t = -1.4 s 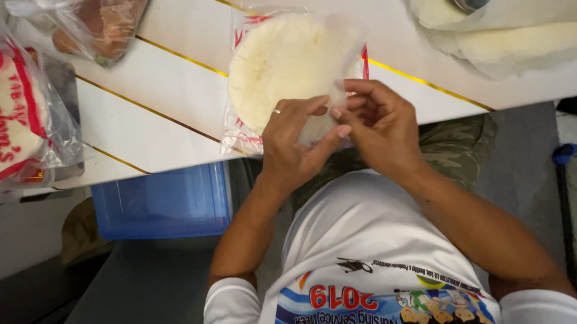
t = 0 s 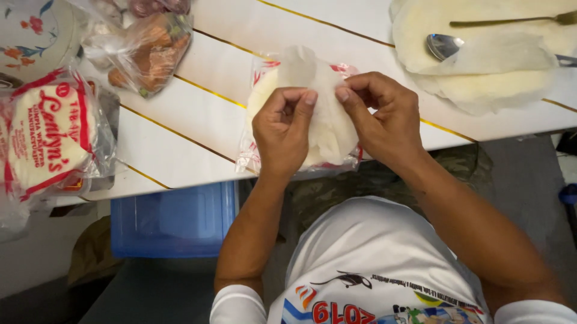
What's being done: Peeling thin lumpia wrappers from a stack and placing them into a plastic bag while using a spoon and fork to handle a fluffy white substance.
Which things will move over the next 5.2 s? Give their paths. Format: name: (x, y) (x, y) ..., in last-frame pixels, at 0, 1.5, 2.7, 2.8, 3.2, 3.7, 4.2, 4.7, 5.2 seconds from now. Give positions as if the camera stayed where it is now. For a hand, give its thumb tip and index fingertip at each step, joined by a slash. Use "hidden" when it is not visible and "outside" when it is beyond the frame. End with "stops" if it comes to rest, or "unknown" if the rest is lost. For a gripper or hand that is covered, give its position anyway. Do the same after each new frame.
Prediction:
left hand: (310, 92)/(312, 93) (316, 100)/(316, 96) (323, 98)/(324, 104) (328, 100)/(328, 105) (323, 102)/(325, 109) (319, 104)/(319, 109) (327, 107)/(326, 110) (313, 108)/(315, 111) (320, 96)/(320, 98)
right hand: (341, 88)/(340, 89) (334, 101)/(333, 102) (345, 94)/(342, 97) (345, 92)/(344, 94) (351, 85)/(350, 94) (355, 83)/(353, 93) (344, 85)/(342, 92) (350, 83)/(349, 93) (339, 98)/(340, 104)

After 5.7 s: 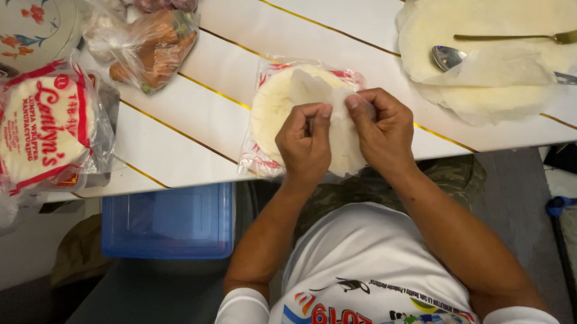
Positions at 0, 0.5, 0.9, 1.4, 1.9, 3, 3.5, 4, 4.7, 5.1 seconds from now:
thin translucent lumpia wrapper: (336, 117) (335, 117) (333, 117) (337, 117) (338, 116) (334, 115) (334, 115) (337, 115) (329, 100) (334, 108)
left hand: (326, 104)/(326, 109) (318, 108)/(322, 110) (328, 102)/(327, 102) (330, 103)/(332, 105) (325, 104)/(327, 106) (324, 103)/(325, 110) (321, 105)/(322, 111) (319, 105)/(322, 111) (323, 76)/(320, 91) (327, 105)/(322, 108)
right hand: (353, 97)/(350, 105) (355, 96)/(352, 105) (343, 108)/(344, 114) (349, 93)/(349, 101) (359, 88)/(354, 97) (349, 93)/(350, 96) (359, 88)/(357, 93) (365, 86)/(361, 92) (344, 105)/(348, 101) (354, 97)/(352, 105)

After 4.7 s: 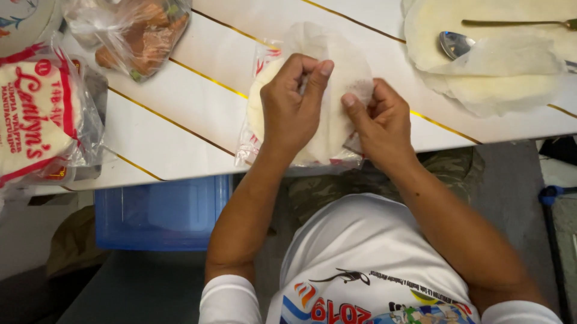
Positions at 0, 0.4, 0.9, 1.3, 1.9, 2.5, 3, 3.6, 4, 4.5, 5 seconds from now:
thin translucent lumpia wrapper: (332, 88) (336, 97) (338, 103) (338, 107) (340, 109) (343, 107) (346, 111) (347, 112) (354, 114) (366, 117) (360, 120)
left hand: (327, 63)/(322, 79) (328, 94)/(324, 97) (318, 100)/(320, 111) (315, 104)/(316, 115) (314, 104)/(315, 117) (320, 91)/(322, 101) (315, 95)/(317, 105) (315, 99)/(317, 106) (372, 121)/(368, 121) (383, 151)/(378, 147) (382, 140)/(371, 127)
right hand: (347, 94)/(350, 89) (357, 86)/(355, 94) (366, 86)/(362, 95) (365, 86)/(361, 96) (367, 85)/(364, 95) (369, 94)/(364, 102) (379, 89)/(374, 99) (381, 90)/(374, 102) (385, 93)/(377, 97) (394, 115)/(391, 118) (395, 124)/(391, 126)

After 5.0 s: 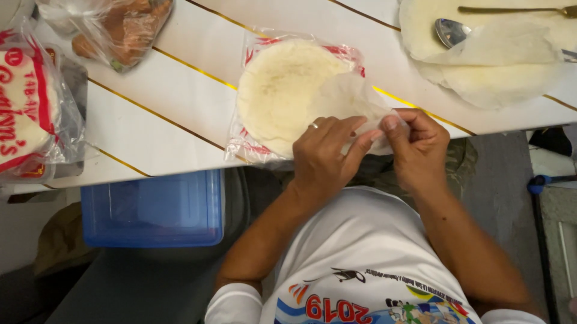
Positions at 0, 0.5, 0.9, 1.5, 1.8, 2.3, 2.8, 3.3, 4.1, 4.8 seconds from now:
thin translucent lumpia wrapper: (353, 112) (357, 122) (357, 122) (359, 123) (356, 122) (358, 121) (363, 127) (362, 126) (363, 122) (366, 122)
left hand: (376, 134)/(365, 120) (369, 124)/(363, 123) (365, 123)/(359, 122) (354, 117)/(350, 118) (373, 133)/(368, 134) (378, 141)/(372, 138) (351, 124)/(346, 124) (340, 117)/(339, 120) (332, 110)/(333, 114) (329, 110)/(330, 113)
right hand: (389, 117)/(385, 119) (395, 114)/(388, 121) (396, 111)/(388, 119) (397, 111)/(389, 118) (387, 115)/(381, 122) (394, 118)/(388, 127) (396, 116)/(391, 127) (398, 114)/(390, 124) (402, 110)/(396, 121) (409, 110)/(403, 121)

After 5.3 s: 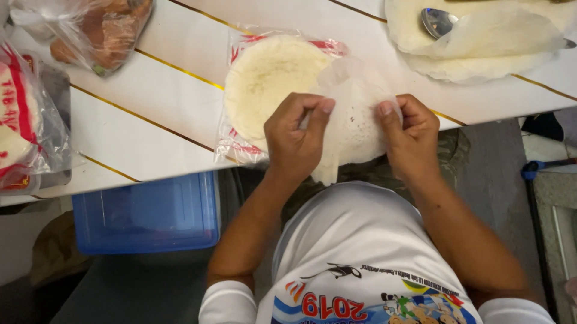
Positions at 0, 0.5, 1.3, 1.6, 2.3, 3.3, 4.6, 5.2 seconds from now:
thin translucent lumpia wrapper: (353, 115) (356, 113) (347, 115) (348, 115) (350, 113) (354, 106) (356, 101) (356, 100)
left hand: (329, 100)/(329, 106) (364, 115)/(360, 120) (313, 97)/(313, 106) (310, 97)/(312, 105) (304, 99)/(307, 104) (343, 76)/(334, 90) (328, 73)/(320, 91) (320, 73)/(316, 89)
right hand: (387, 102)/(383, 112) (364, 90)/(365, 94) (379, 89)/(377, 101) (382, 89)/(380, 99) (389, 86)/(385, 97) (379, 78)/(378, 88) (394, 75)/(392, 86) (398, 76)/(395, 87)

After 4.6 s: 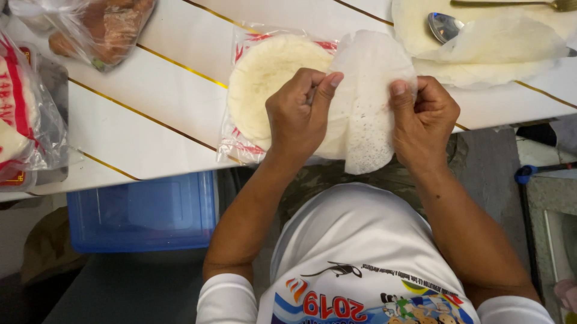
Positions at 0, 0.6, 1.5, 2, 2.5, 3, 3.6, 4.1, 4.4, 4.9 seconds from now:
thin translucent lumpia wrapper: (364, 104) (364, 103) (362, 100) (369, 98) (367, 100) (365, 102) (365, 105) (368, 97) (393, 95) (415, 74)
left hand: (338, 75)/(329, 93) (330, 75)/(325, 91) (336, 88)/(313, 112) (335, 88)/(317, 112) (325, 92)/(305, 118) (319, 95)/(301, 117) (316, 95)/(296, 117) (330, 95)/(306, 113) (374, 98)/(357, 100) (368, 89)/(352, 70)
right hand: (402, 79)/(398, 90) (406, 80)/(402, 90) (403, 62)/(401, 75) (414, 64)/(412, 75) (420, 67)/(417, 78) (424, 71)/(420, 83) (427, 74)/(424, 84) (424, 82)/(422, 92) (443, 92)/(416, 73) (444, 48)/(444, 48)

